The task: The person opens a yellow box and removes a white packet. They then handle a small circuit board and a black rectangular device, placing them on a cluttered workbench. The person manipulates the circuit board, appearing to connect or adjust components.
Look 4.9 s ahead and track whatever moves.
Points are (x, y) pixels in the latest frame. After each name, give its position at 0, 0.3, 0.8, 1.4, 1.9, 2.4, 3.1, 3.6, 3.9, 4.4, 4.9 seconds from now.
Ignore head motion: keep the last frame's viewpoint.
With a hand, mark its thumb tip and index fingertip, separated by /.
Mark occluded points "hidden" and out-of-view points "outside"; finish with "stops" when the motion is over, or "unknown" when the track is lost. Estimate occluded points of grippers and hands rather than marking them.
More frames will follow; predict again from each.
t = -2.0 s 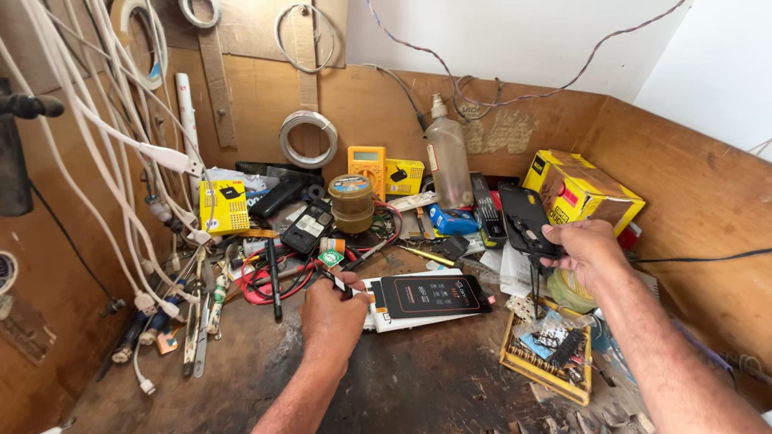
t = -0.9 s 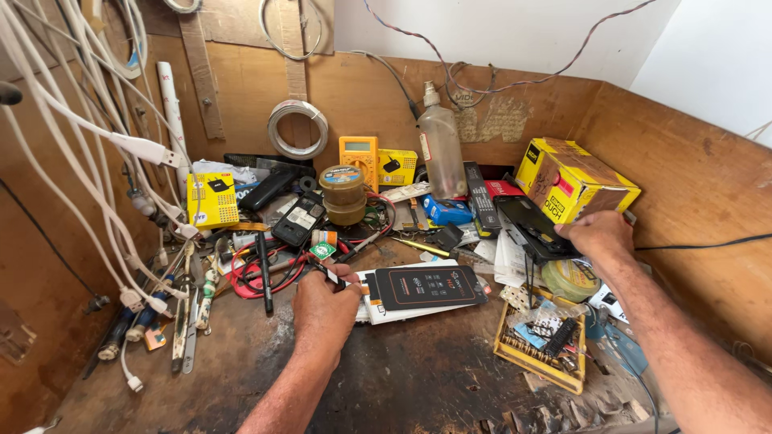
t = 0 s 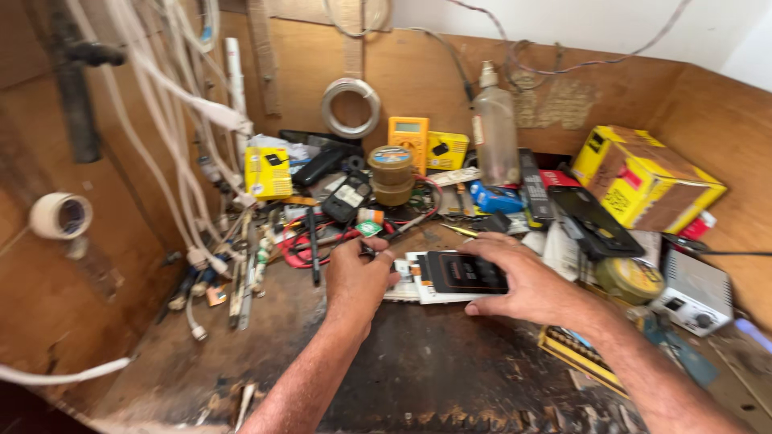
black phone display panel: (466, 272) (449, 273) (503, 276) stops
small black flex cable: (368, 251) (357, 244) (368, 245) (385, 242) (382, 238) (391, 236) (378, 244) (371, 271) (369, 275) (374, 273) (376, 272)
opened phone body with circuit board: (408, 281) (408, 281) (408, 281) (401, 280) (399, 282) (400, 282) (401, 283) (390, 282) stops
left hand: (388, 256)/(385, 250) (375, 240)/(382, 245) (331, 240)/(343, 245) (369, 284)/(353, 271) (375, 297)/(359, 264) (374, 300)/(360, 268) (377, 293)/(368, 280) (354, 341)/(363, 290) (354, 341)/(358, 290) (358, 331)/(360, 295) (359, 330)/(361, 296)
right hand: (470, 314)/(462, 250) (426, 264)/(421, 232) (382, 256)/(382, 253) (397, 245)/(388, 240) (396, 242)/(388, 240) (398, 239)/(393, 243) (385, 250)/(385, 250) (376, 260)/(385, 266) (374, 264)/(387, 270) (379, 264)/(396, 264) (380, 265)/(396, 262)

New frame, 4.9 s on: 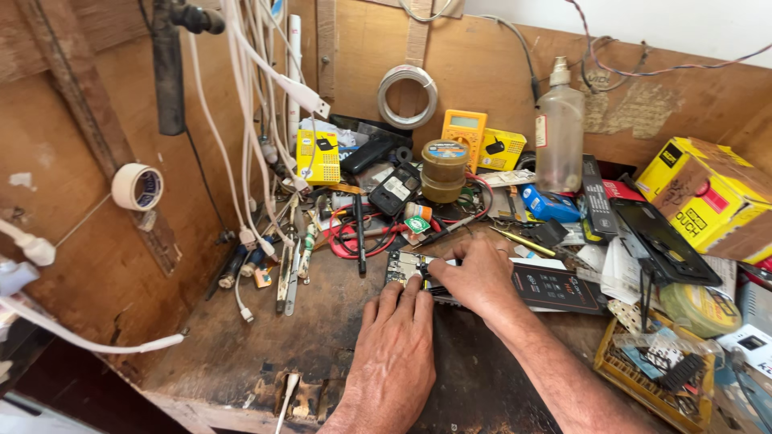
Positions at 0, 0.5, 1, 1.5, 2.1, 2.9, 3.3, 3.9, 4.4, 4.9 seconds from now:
opened phone body with circuit board: (432, 280) (430, 280) (428, 281) (430, 282) (430, 279) (429, 276) (428, 268) (419, 263) (415, 262) (421, 266)
left hand: (415, 334)/(420, 299) (416, 337)/(420, 297) (416, 337)/(416, 293) (417, 337)/(417, 298) (418, 331)/(420, 301) (409, 319)/(416, 293) (416, 283)/(407, 236) (415, 280)/(400, 233) stops
right hand: (433, 266)/(449, 264) (425, 269)/(444, 265) (428, 264)/(442, 272) (425, 270)/(446, 274) (425, 269)/(447, 265) (435, 293)/(426, 259) (435, 280)/(430, 251) (429, 279)/(422, 255) (427, 287)/(418, 258) (422, 294)/(429, 242)

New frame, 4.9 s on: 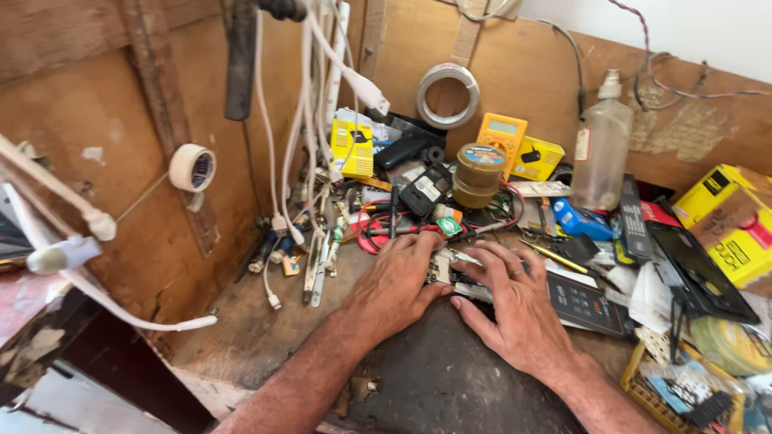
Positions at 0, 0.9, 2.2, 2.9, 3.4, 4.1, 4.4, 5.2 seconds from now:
small black flex cable: hidden (472, 259) (458, 271) stops
opened phone body with circuit board: (458, 274) (479, 268) (459, 277) (459, 276) (460, 276) (456, 279) (455, 278) (464, 279)
left hand: (447, 289)/(437, 243) (447, 290)/(453, 267) (419, 292)/(435, 265) stops
right hand: (457, 303)/(470, 251) (477, 290)/(507, 239) (471, 292)/(468, 251) (477, 277)/(473, 242) (478, 282)/(478, 244) (471, 296)/(465, 253) (470, 296)/(465, 257) (473, 249)/(475, 245)

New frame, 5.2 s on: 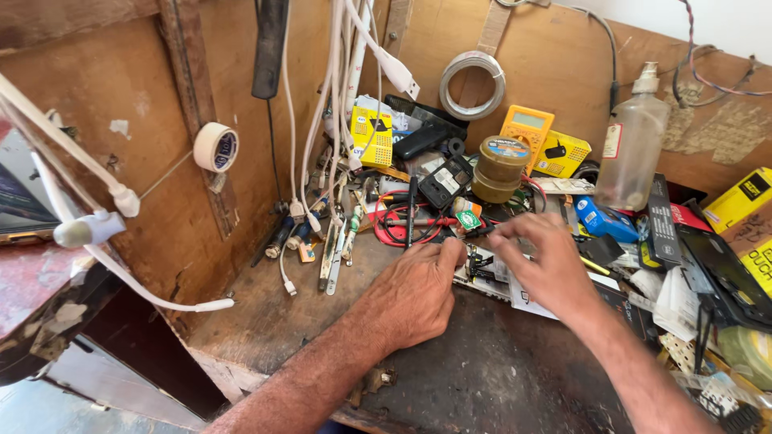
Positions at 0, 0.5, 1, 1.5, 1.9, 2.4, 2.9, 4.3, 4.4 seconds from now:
opened phone body with circuit board: (486, 274) (479, 279) (475, 280) (472, 282) (474, 281) (477, 281) (483, 281) (500, 273) (494, 275)
left hand: (441, 287)/(453, 261) (441, 286)/(450, 261) (441, 286)/(449, 261) (442, 287)/(450, 259) (442, 287)/(454, 257) (440, 287)/(451, 260) (450, 288)/(456, 259) (468, 287)/(478, 255) (464, 286)/(475, 254)
right hand: (496, 243)/(497, 240) (478, 254)/(481, 251) (477, 254)/(481, 251) (473, 255)/(477, 251) (471, 256)/(476, 253) (471, 252)/(476, 257) (472, 257)/(477, 255) (518, 262)/(510, 244) (510, 270)/(504, 248)

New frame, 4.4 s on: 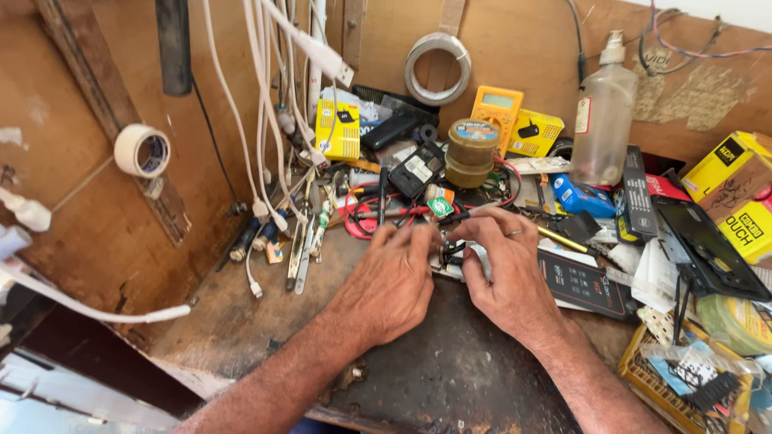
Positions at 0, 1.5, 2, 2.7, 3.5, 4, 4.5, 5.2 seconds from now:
opened phone body with circuit board: (454, 262) (435, 257) (453, 262) (463, 257) (469, 257) (448, 265) (440, 259) (452, 260)
left hand: (423, 275)/(432, 242) (415, 267)/(418, 231) (433, 282)/(434, 239) (436, 283)/(438, 245) (436, 287)/(439, 254) (437, 291)/(428, 234) (438, 289)/(419, 223) (438, 294)/(432, 241)
right hand: (471, 255)/(462, 233) (455, 274)/(442, 242) (479, 256)/(481, 232) (489, 251)/(494, 224) (493, 256)/(496, 229) (467, 282)/(462, 249) (449, 283)/(444, 255) (474, 268)/(477, 240)

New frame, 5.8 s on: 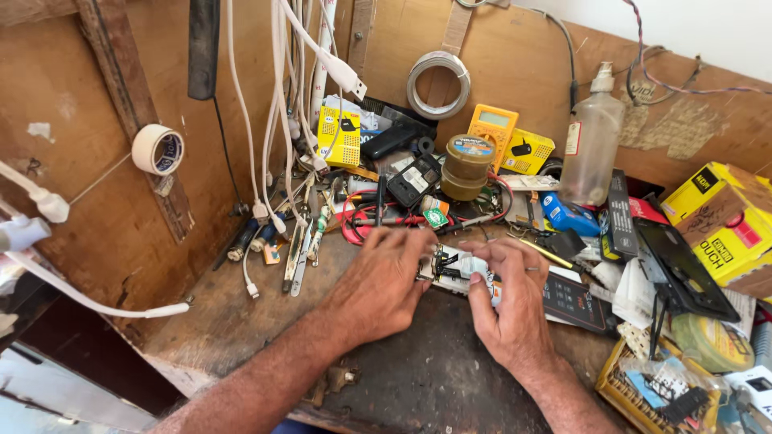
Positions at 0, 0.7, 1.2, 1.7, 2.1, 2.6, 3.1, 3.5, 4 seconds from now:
black phone display panel: (567, 300) (571, 303) (576, 303) (584, 304) (588, 305) (591, 313) (586, 308) (557, 298) (561, 301)
opened phone body with circuit board: (451, 270) (456, 272) (459, 275) (466, 278) (466, 275) (460, 271) (460, 270) (465, 273) (463, 276)
flat white packet: (495, 289) (513, 302) (520, 303) (526, 304) (529, 304) (516, 304) (509, 301) (506, 304) (504, 309)
left hand: (423, 285)/(427, 243) (435, 297)/(429, 237) (438, 302)/(432, 235) (428, 240)/(439, 207) (447, 303)/(444, 227) (442, 295)/(441, 226) (450, 299)/(445, 223) (445, 294)/(450, 234) (443, 295)/(444, 239)
right hand: (477, 275)/(480, 250) (492, 274)/(497, 253) (496, 275)/(501, 254) (500, 276)/(504, 252) (502, 276)/(507, 253) (477, 296)/(494, 279) (467, 301)/(483, 278) (536, 339)/(554, 263) (546, 342)/(537, 269)

